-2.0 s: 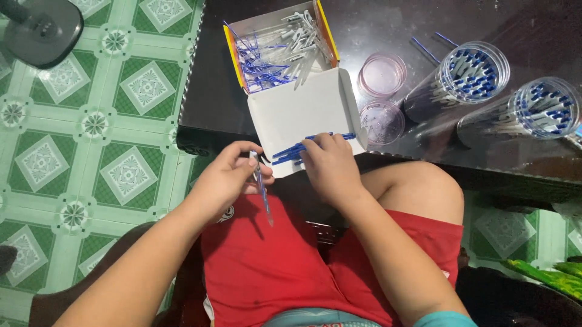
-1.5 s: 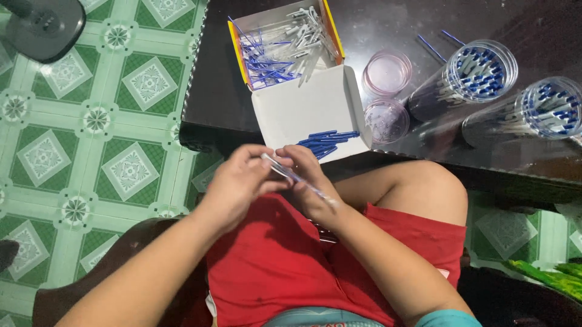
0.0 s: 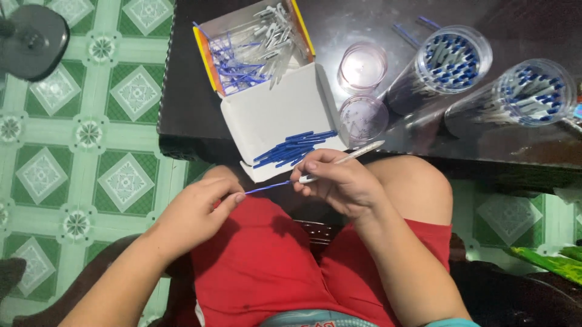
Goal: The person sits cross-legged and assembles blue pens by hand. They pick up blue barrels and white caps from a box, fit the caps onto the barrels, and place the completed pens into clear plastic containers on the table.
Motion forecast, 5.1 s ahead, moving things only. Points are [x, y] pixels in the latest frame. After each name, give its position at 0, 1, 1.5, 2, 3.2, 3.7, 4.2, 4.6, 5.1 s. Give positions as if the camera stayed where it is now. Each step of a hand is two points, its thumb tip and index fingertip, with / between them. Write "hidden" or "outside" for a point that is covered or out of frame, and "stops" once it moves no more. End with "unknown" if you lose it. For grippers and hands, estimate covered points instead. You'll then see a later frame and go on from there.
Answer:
clear pen with white clip: [342, 161] [390, 127] hidden hidden hidden hidden hidden hidden hidden
clear pen with white clip: hidden hidden hidden hidden hidden [274, 214] [276, 199] [260, 172] [259, 167]
blue plastic pen plunger: hidden hidden hidden hidden hidden hidden hidden [317, 161] [332, 130]
thin blue ink refill: [268, 187] [223, 71] hidden hidden hidden hidden hidden hidden hidden
left hand: [240, 195]/[243, 197] [201, 72]/[201, 76] [220, 79]/[214, 64] [252, 245]/[271, 225] outside/[344, 306] [282, 220]/[292, 195] [269, 208]/[272, 203] [253, 178]/[262, 171] [254, 169]/[267, 155]
right hand: [308, 164]/[300, 166] [376, 109]/[377, 121] [347, 119]/[353, 100] [285, 69]/[292, 33] [538, 74]/[550, 83] [291, 217]/[289, 204] [288, 191]/[293, 207] [329, 143]/[337, 169] [305, 157]/[318, 134]

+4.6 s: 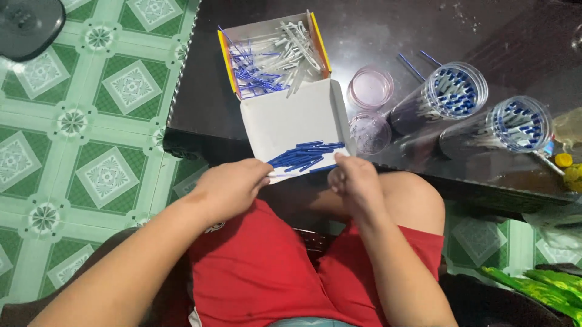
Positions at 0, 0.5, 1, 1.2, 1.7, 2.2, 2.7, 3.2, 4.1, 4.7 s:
clear pen with white clip: [270, 174] [270, 170] [259, 165] [249, 161] [242, 183] [265, 185] [215, 126] hidden hidden hidden
blue plastic pen plunger: [323, 169] [337, 142] stops
left hand: [264, 180]/[271, 174] [266, 171]/[277, 159] [259, 169]/[268, 158] [251, 165]/[259, 154] [265, 190]/[273, 173] [253, 191]/[254, 189] [244, 161]/[250, 131] [275, 77]/[286, 65] [261, 209]/[278, 188] [257, 192]/[267, 171]
right hand: [335, 152]/[342, 177] [311, 164]/[324, 144] [362, 112]/[360, 115] [304, 91]/[300, 87] [271, 162]/[261, 173] [318, 157]/[318, 150] [394, 134]/[388, 117] [508, 102]/[502, 98] [530, 133]/[533, 142] [561, 118]/[552, 123]

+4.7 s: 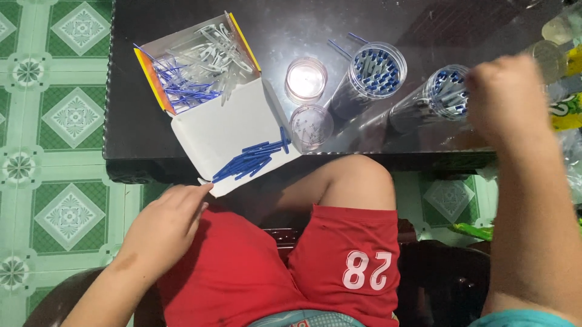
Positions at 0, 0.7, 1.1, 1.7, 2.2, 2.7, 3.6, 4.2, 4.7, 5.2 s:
clear pen with white clip: hidden [257, 258] [223, 231] [215, 196] [216, 196] [201, 188] [170, 171] [195, 214] [196, 167] [194, 50]
left hand: [201, 211]/[209, 187] [240, 275]/[254, 264] [223, 251]/[245, 215] [200, 216]/[212, 196] [203, 214]/[217, 192] [190, 200]/[206, 177] [164, 185]/[176, 161] [209, 219]/[217, 206] [198, 178]/[201, 163] [202, 56]/[194, 51]
right hand: [475, 82]/[469, 88] [271, 261]/[243, 267] [254, 201]/[247, 192] [219, 181]/[228, 198] [213, 177]/[228, 199] [267, 138]/[277, 153] [195, 117]/[200, 108] [221, 192]/[221, 200] [300, 124]/[305, 113] [466, 82]/[468, 72]

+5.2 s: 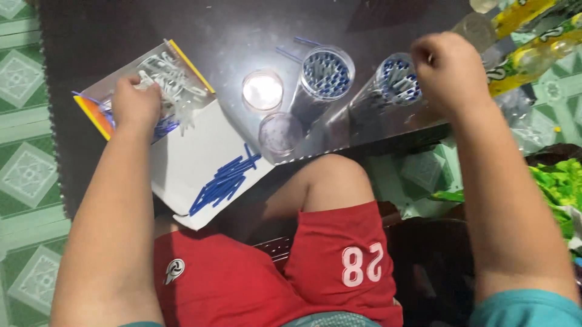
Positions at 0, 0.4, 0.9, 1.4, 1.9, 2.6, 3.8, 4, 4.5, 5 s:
clear pen with white clip: hidden hidden hidden [206, 257] [214, 242] [208, 231] [213, 228] [207, 229] [212, 217] [195, 224]
blue plastic pen plunger: hidden hidden hidden hidden hidden [232, 218] [226, 220] [222, 221] [235, 201] hidden
left hand: [152, 89]/[143, 86] [167, 122]/[165, 122] [232, 256]/[233, 249] [210, 258]/[210, 260] [212, 248]/[213, 259] [200, 244]/[218, 221] [204, 241]/[210, 221] [204, 239]/[212, 223] [193, 247]/[209, 218] [188, 230]/[200, 206]
right hand: [415, 67]/[415, 57] [426, 87]/[405, 89] [429, 71]/[410, 66] [217, 250]/[195, 255] [234, 226]/[210, 233] [228, 213]/[217, 205] [218, 205]/[236, 228] [216, 206]/[237, 227] [240, 182]/[256, 206] [231, 190]/[223, 182]

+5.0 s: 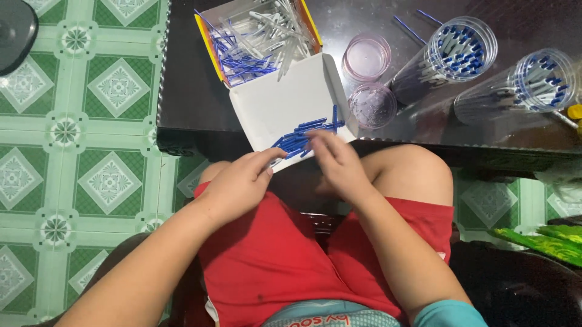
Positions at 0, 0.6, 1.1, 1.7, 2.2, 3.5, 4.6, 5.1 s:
clear pen with white clip: [275, 163] [273, 164] [254, 149] [265, 163] [274, 174] hidden hidden hidden
clear pen with white clip: hidden hidden hidden hidden hidden hidden outside [424, 114]
thin blue ink refill: hidden [307, 148] [326, 118] hidden hidden hidden hidden hidden
left hand: [269, 165]/[282, 148] [270, 168]/[283, 152] [257, 158]/[269, 137] [253, 166]/[268, 146] [260, 187]/[263, 178] [286, 185]/[297, 158] [321, 242]/[312, 198] [353, 264]/[349, 264]
right hand: [314, 143]/[306, 133] [328, 137]/[326, 136] [356, 116]/[355, 116] [265, 112]/[261, 108] [312, 144]/[307, 151] [523, 93]/[528, 80] [524, 115]/[540, 128] [410, 258]/[370, 246]

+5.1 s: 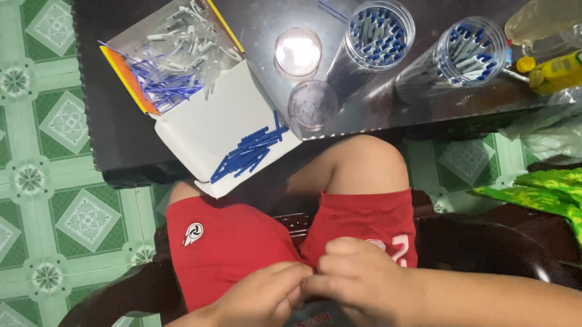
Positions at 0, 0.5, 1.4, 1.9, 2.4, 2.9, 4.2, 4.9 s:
clear pen with white clip: [339, 132] [245, 176] [234, 180] [207, 161] [200, 167] [168, 139] [227, 64] hidden
left hand: [305, 292]/[302, 292] [209, 214]/[238, 177] [209, 193]/[230, 172] [193, 182]/[213, 154] [193, 173]/[208, 151] [156, 160]/[164, 129] [204, 90]/[222, 59] [248, 252]/[260, 244]
right hand: [335, 299]/[302, 286] [251, 162]/[250, 160] [237, 158]/[242, 179] [270, 129]/[276, 149] [247, 139]/[236, 135] [170, 111]/[165, 107] [454, 60]/[472, 48] [268, 270]/[254, 259]

